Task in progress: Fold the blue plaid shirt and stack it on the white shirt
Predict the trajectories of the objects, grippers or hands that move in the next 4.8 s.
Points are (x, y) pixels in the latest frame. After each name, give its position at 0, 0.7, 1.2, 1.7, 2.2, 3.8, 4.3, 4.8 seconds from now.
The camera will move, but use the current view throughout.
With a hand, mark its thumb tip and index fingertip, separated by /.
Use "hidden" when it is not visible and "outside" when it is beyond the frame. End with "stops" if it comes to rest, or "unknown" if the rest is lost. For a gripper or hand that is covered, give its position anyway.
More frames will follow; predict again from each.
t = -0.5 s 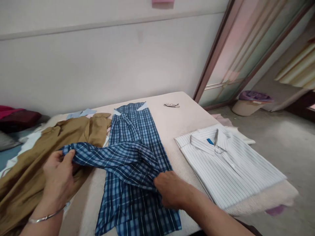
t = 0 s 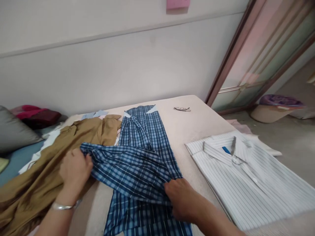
blue plaid shirt: (144, 169) (147, 158) (147, 159) (148, 166) (145, 166) (150, 159) (146, 159) (143, 168)
left hand: (91, 150)/(85, 150) (149, 118)/(148, 118) (149, 125)/(147, 125) (150, 150)/(147, 150) (159, 204)/(166, 204) unknown
right hand: (177, 207)/(170, 198) (174, 192)/(173, 196) (173, 200)/(169, 197) (178, 195)/(175, 194) (185, 192)/(191, 191) (180, 176)/(185, 178) (183, 174)/(186, 174) (187, 200)/(187, 189)

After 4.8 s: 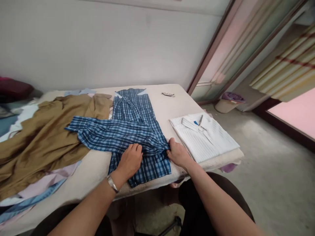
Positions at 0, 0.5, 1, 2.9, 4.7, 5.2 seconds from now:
left hand: (141, 153)/(142, 150) (136, 154)/(141, 152) (168, 176)/(172, 164) (169, 171)/(170, 162) (168, 165)/(167, 160) unknown
right hand: (170, 151)/(170, 145) (173, 153)/(172, 148) (156, 111)/(161, 116) (143, 101)/(147, 99) (145, 103)/(146, 102) (144, 96)/(145, 93)

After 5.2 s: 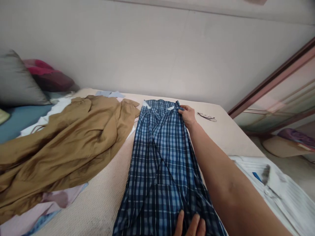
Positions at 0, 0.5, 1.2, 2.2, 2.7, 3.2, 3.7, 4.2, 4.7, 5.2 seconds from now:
blue plaid shirt: (162, 164) (160, 164) (165, 168) (168, 166) (167, 165) (169, 169) (170, 168) (168, 170) (169, 172) (169, 173)
right hand: (178, 113)/(179, 108) (164, 118)/(168, 114) (216, 227)/(220, 227) (212, 203)/(211, 208) (202, 219)/(203, 217) (206, 215)/(214, 226) (203, 216)/(214, 226) (199, 215)/(210, 222) (196, 215)/(209, 220) (195, 212)/(210, 219)

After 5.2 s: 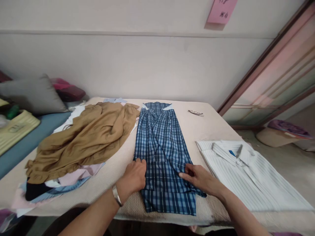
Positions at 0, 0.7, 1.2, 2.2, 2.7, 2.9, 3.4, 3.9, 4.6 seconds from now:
blue plaid shirt: (162, 151) (160, 149) (151, 148) (156, 146) (156, 146) (156, 149) (159, 149) (162, 151) (159, 142)
left hand: (139, 175)/(143, 168) (136, 172)/(142, 166) (138, 173)/(144, 164) (147, 182)/(149, 169) (148, 188)/(148, 171) (138, 170)/(135, 170) (143, 159)/(145, 158) (148, 163)/(148, 149) (154, 140)/(155, 134)
right hand: (180, 171)/(191, 176) (147, 131)/(146, 133) unknown

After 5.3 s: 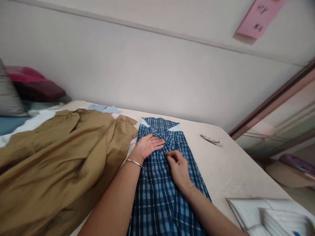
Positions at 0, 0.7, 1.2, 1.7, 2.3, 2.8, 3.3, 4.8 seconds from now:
blue plaid shirt: (164, 177) (167, 175) (166, 176) (167, 177) (168, 183) (166, 184) (168, 193) (165, 193)
left hand: (154, 135)/(159, 137) (143, 131)/(144, 130) (143, 131)/(145, 129) (142, 130)/(145, 128) (145, 133)/(144, 130) (145, 137)/(144, 132) (145, 134)/(142, 134) (141, 138)/(141, 130)
right hand: (169, 153)/(165, 151) (177, 119)/(178, 120) (177, 127)/(177, 126) (178, 131)/(178, 128) (189, 150)/(195, 160) (154, 143)/(155, 132) (156, 171)/(157, 168) (157, 173)/(159, 172)

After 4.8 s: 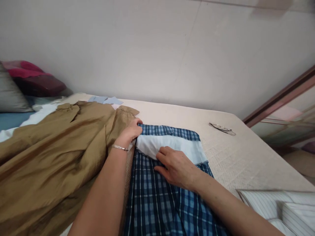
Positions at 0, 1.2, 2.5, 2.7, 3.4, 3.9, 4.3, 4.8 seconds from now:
blue plaid shirt: (167, 184) (174, 182) (169, 181) stops
left hand: (142, 129)/(141, 121) (161, 135)/(166, 135) (141, 123)/(140, 120) (141, 123)/(141, 122) (155, 135)/(161, 131) (160, 135)/(165, 135) (152, 129)/(158, 127) (146, 126)/(148, 122)
right hand: (158, 164)/(161, 163) (196, 139)/(193, 133) (193, 130)/(193, 130) (194, 130)/(193, 130) (172, 140)/(172, 129) (172, 141)/(174, 130) (170, 127)/(169, 125) (169, 128)/(169, 126)

